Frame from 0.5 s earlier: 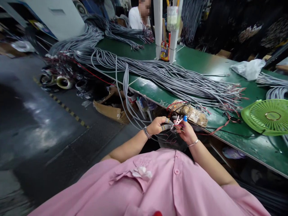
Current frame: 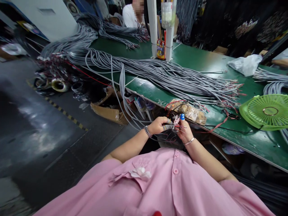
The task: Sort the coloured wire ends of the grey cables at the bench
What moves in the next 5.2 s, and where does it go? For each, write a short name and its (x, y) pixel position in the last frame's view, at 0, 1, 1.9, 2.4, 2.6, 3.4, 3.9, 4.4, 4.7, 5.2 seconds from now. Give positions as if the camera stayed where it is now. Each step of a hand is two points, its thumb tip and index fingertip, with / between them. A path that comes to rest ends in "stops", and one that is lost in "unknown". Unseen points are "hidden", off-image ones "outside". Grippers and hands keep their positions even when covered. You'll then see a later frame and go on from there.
grey cable with coloured wire ends: (173, 126) (167, 138) (168, 132) (167, 135) (170, 145) (171, 122) (172, 124) (173, 127) (171, 133) (168, 138)
left hand: (173, 128)/(173, 127) (165, 141)/(166, 139) (164, 132)/(165, 134) (164, 137)/(165, 138) (165, 145)/(167, 147) (167, 124)/(168, 122) (170, 124)/(170, 124) (171, 126)/(170, 127) (168, 133)/(168, 134) (165, 138)/(166, 137)
right hand: (182, 114)/(178, 122) (175, 140)/(175, 137) (184, 135)/(182, 131) (173, 139)/(169, 137) (174, 135)/(175, 140) unknown

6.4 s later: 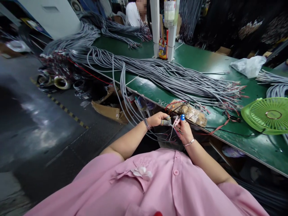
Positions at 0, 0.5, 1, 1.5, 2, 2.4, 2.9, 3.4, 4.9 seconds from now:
grey cable with coloured wire ends: (172, 125) (173, 126) (163, 141) (165, 138) (164, 136) (166, 136) (171, 134) (170, 133) (159, 136)
red and black cutting pliers: (232, 118) (232, 118) (232, 118) (232, 118) (232, 118) (232, 118) (230, 116) (235, 121) (226, 120)
left hand: (171, 125)/(170, 124) (172, 126)/(171, 126) (161, 139)/(161, 138) (163, 139)/(162, 138) (163, 136)/(161, 136) (163, 137)/(162, 138) (169, 135)/(167, 137) (168, 135)/(167, 135) (157, 135)/(158, 135)
right hand: (182, 115)/(179, 123) (184, 116)/(178, 122) (182, 125)/(176, 130) (167, 139)/(167, 138) (184, 128)/(180, 131) (224, 123)/(223, 120) (232, 119)/(231, 118) (234, 128)/(236, 127) (226, 123)/(227, 125)

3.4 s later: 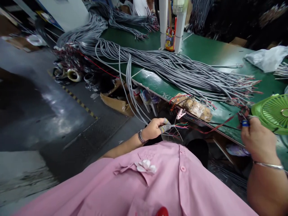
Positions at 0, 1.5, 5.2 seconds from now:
grey cable with coloured wire ends: (173, 126) (162, 129) hidden
red and black cutting pliers: (243, 118) (233, 117) (234, 116)
left hand: (171, 128)/(170, 128) (160, 127)/(161, 128) (159, 66)/(158, 63)
right hand: (241, 125)/(243, 125) (233, 120)/(234, 122) (238, 119)/(237, 121)

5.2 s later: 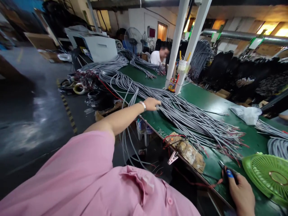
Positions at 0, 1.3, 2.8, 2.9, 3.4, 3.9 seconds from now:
grey cable with coloured wire ends: (161, 108) outside (153, 173) (153, 171) (151, 170) (151, 176)
red and black cutting pliers: (225, 170) (226, 170) (226, 179) stops
left hand: (159, 107)/(159, 104) outside (151, 177)/(151, 181) (151, 176)/(151, 180) (150, 175)/(149, 172) (149, 181)/(147, 177)
right hand: (229, 174)/(228, 176) (230, 175)/(231, 177) (158, 174)/(158, 173) (159, 173)/(159, 172) (156, 179)/(155, 177) (154, 175)/(154, 177)

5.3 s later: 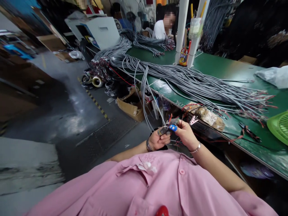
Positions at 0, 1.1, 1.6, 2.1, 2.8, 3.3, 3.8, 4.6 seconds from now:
grey cable with coloured wire ends: (166, 126) (173, 130) (182, 140) (187, 125) (187, 123) (187, 123) (188, 125) (181, 133)
left hand: (167, 129)/(167, 135) (170, 133)/(171, 135) (180, 140)/(182, 139) (185, 126)/(186, 125) (186, 122)/(186, 122) (187, 123)/(186, 123) (188, 125)/(186, 126) (179, 133)/(179, 132)
right hand: (170, 128)/(170, 123) (176, 135)/(174, 135) (202, 131)/(201, 138) unknown

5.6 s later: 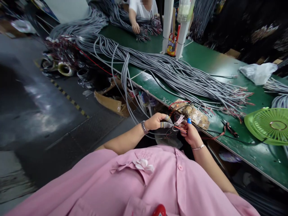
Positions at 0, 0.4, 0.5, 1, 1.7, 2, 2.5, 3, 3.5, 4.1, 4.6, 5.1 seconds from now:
grey cable with coloured wire ends: (173, 125) (175, 124) (175, 124) (175, 126) (165, 140) (171, 133) (175, 132) (173, 131) (173, 131) (172, 138) (169, 133) (170, 139)
left hand: (171, 127)/(171, 125) (174, 125)/(174, 124) (174, 125)/(173, 125) (175, 127)/(173, 127) (161, 141)/(163, 140) (169, 136)/(169, 134) (174, 136)/(173, 134) (172, 134)/(172, 133) (172, 134)/(172, 133) (170, 144)/(170, 142) (169, 136)/(167, 134) (169, 141)/(165, 148)
right hand: (187, 120)/(182, 126) (186, 117)/(179, 123) (185, 116)/(179, 122) (187, 116)/(181, 122) (185, 120)/(178, 124) (184, 117)/(180, 124) (184, 118)/(181, 122) (184, 118)/(182, 123) (184, 118)/(182, 123) (186, 120)/(180, 125) (171, 139)/(170, 132) (173, 142)/(173, 143)

